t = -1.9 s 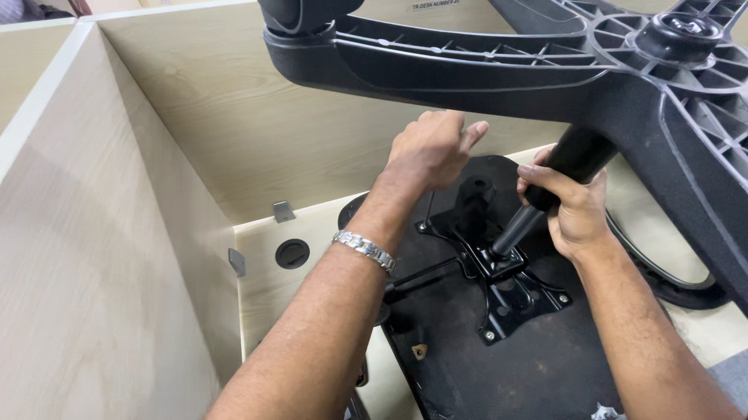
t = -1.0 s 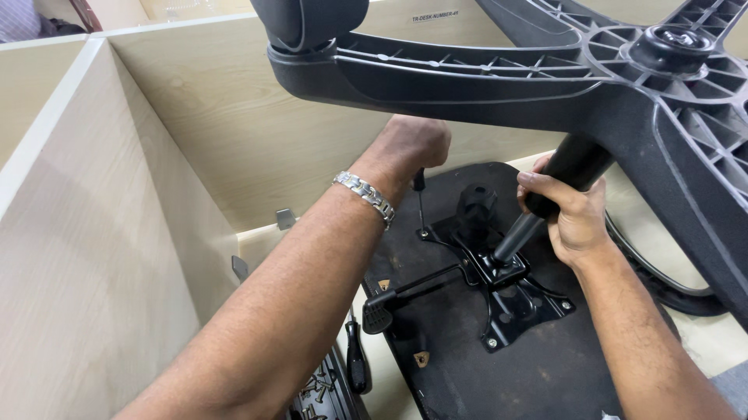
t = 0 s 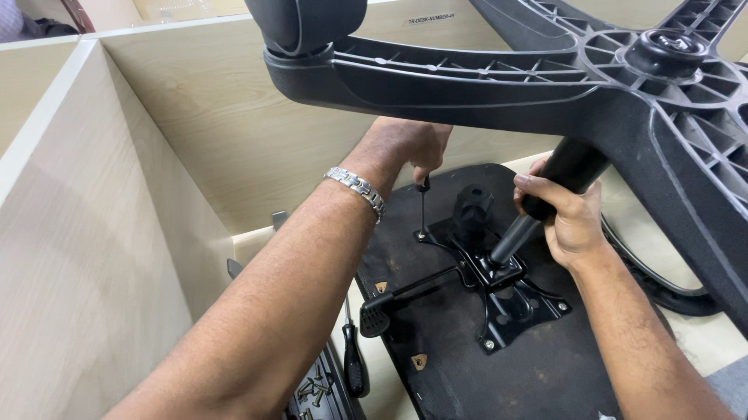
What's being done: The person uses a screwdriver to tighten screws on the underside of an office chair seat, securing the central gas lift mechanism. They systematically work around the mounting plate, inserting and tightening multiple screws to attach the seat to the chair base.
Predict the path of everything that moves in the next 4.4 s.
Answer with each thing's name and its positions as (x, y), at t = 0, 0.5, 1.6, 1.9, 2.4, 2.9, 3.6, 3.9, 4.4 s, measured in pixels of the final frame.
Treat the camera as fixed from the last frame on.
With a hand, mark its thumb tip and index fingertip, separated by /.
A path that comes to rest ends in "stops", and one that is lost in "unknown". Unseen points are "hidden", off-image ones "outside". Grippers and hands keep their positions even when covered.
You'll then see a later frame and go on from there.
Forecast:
left hand: (425, 166)/(431, 146) (416, 169)/(413, 156) (414, 172)/(412, 160) (411, 175)/(411, 158) (416, 176)/(416, 157) (415, 177)/(409, 162) (429, 168)/(416, 161) (446, 171)/(443, 155) (431, 182)/(439, 153)

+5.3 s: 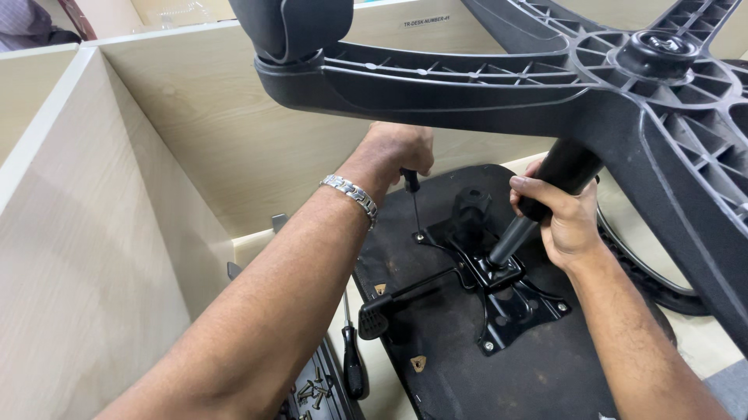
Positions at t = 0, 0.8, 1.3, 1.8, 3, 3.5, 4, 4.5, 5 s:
left hand: (424, 167)/(412, 161) (404, 190)/(424, 181) (420, 170)/(416, 151) (417, 177)/(417, 157) (423, 182)/(426, 161) (421, 177)/(412, 163) (422, 176)/(424, 145) (425, 180)/(426, 153) (411, 192)/(419, 156)

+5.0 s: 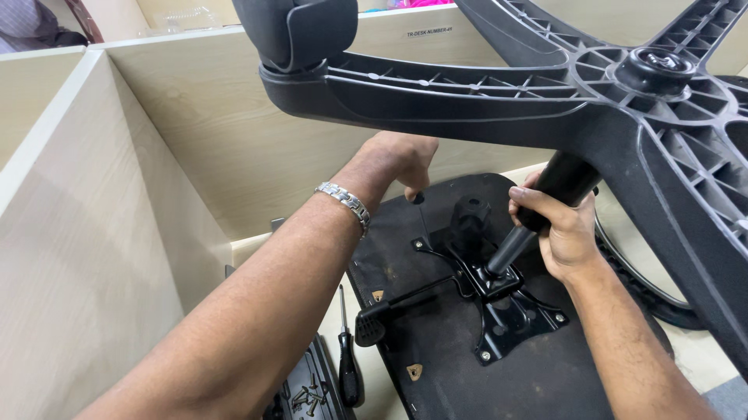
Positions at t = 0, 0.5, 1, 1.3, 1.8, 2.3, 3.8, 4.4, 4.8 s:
left hand: (410, 198)/(419, 162) (428, 163)/(414, 148) (420, 166)/(414, 146) (424, 156)/(412, 142) (427, 160)/(417, 129) (432, 161)/(417, 142) (400, 178)/(414, 181) (424, 157)/(409, 153) (424, 167)/(412, 150)

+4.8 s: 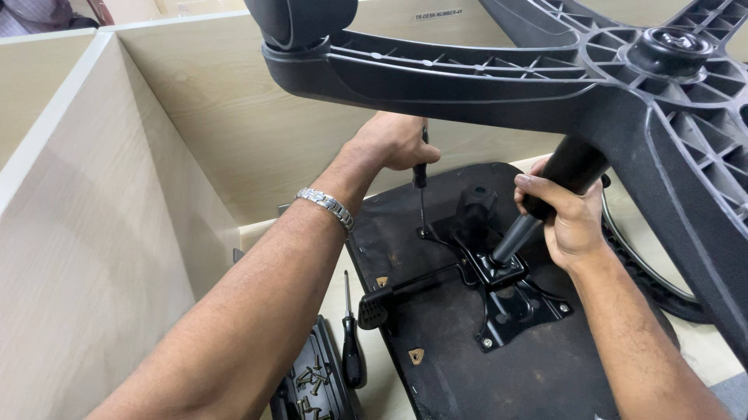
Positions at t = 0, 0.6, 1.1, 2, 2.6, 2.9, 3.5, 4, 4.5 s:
left hand: (430, 155)/(418, 138) (430, 149)/(422, 128) (437, 150)/(421, 143) (439, 152)/(426, 125) (437, 151)/(426, 126) (432, 170)/(426, 138) (424, 164)/(411, 157) (423, 133)/(425, 133) (428, 124)/(422, 123)

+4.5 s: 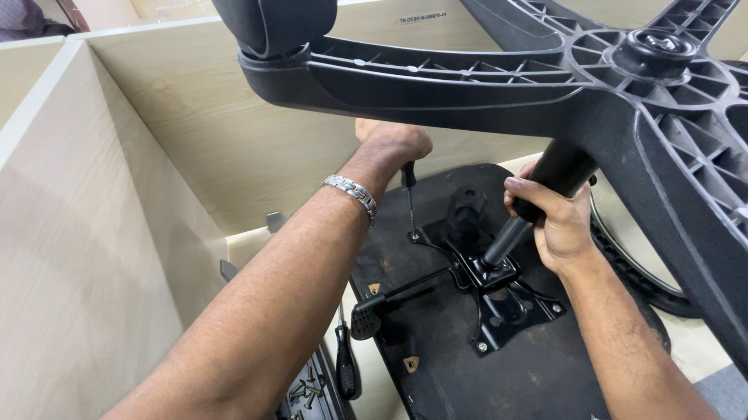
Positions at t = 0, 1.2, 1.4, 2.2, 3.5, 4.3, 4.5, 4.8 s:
black-handled screwdriver: (408, 177) (412, 183) (413, 181) (410, 172) (408, 176) (408, 177) (416, 178) (425, 176)
left hand: (419, 127)/(413, 126) (416, 179)/(412, 153) (422, 184)/(412, 156) (419, 146)/(403, 135) (421, 143)/(399, 143) (425, 150)/(408, 137) (426, 155)/(415, 141) (429, 159)/(419, 145)

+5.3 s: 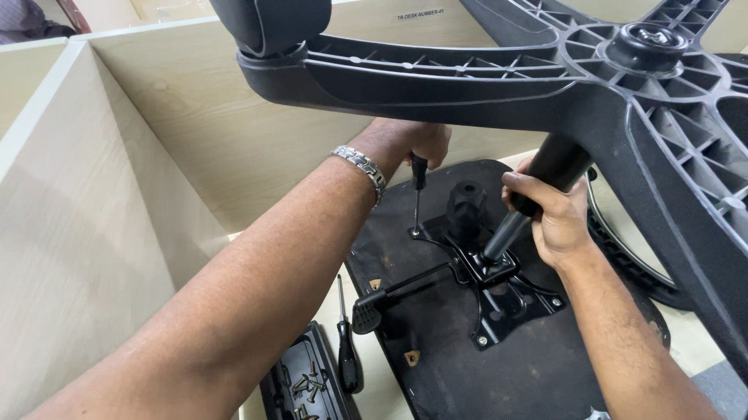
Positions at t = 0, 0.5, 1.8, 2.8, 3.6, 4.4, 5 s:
black-handled screwdriver: (420, 176) (403, 173) (412, 178) (393, 195) (448, 295) (546, 310) (553, 317)
left hand: (427, 160)/(418, 146) (407, 158)/(400, 142) (414, 168)/(415, 149) (392, 186)/(382, 173) (468, 286)/(435, 265) (470, 359)/(426, 310) (486, 412)/(415, 325)
right hand: (508, 181)/(519, 177) (507, 182)/(519, 178) (515, 184)/(526, 179) (511, 180)/(520, 178) (454, 342)/(472, 276) (532, 315)/(539, 299) (549, 319)/(551, 293)

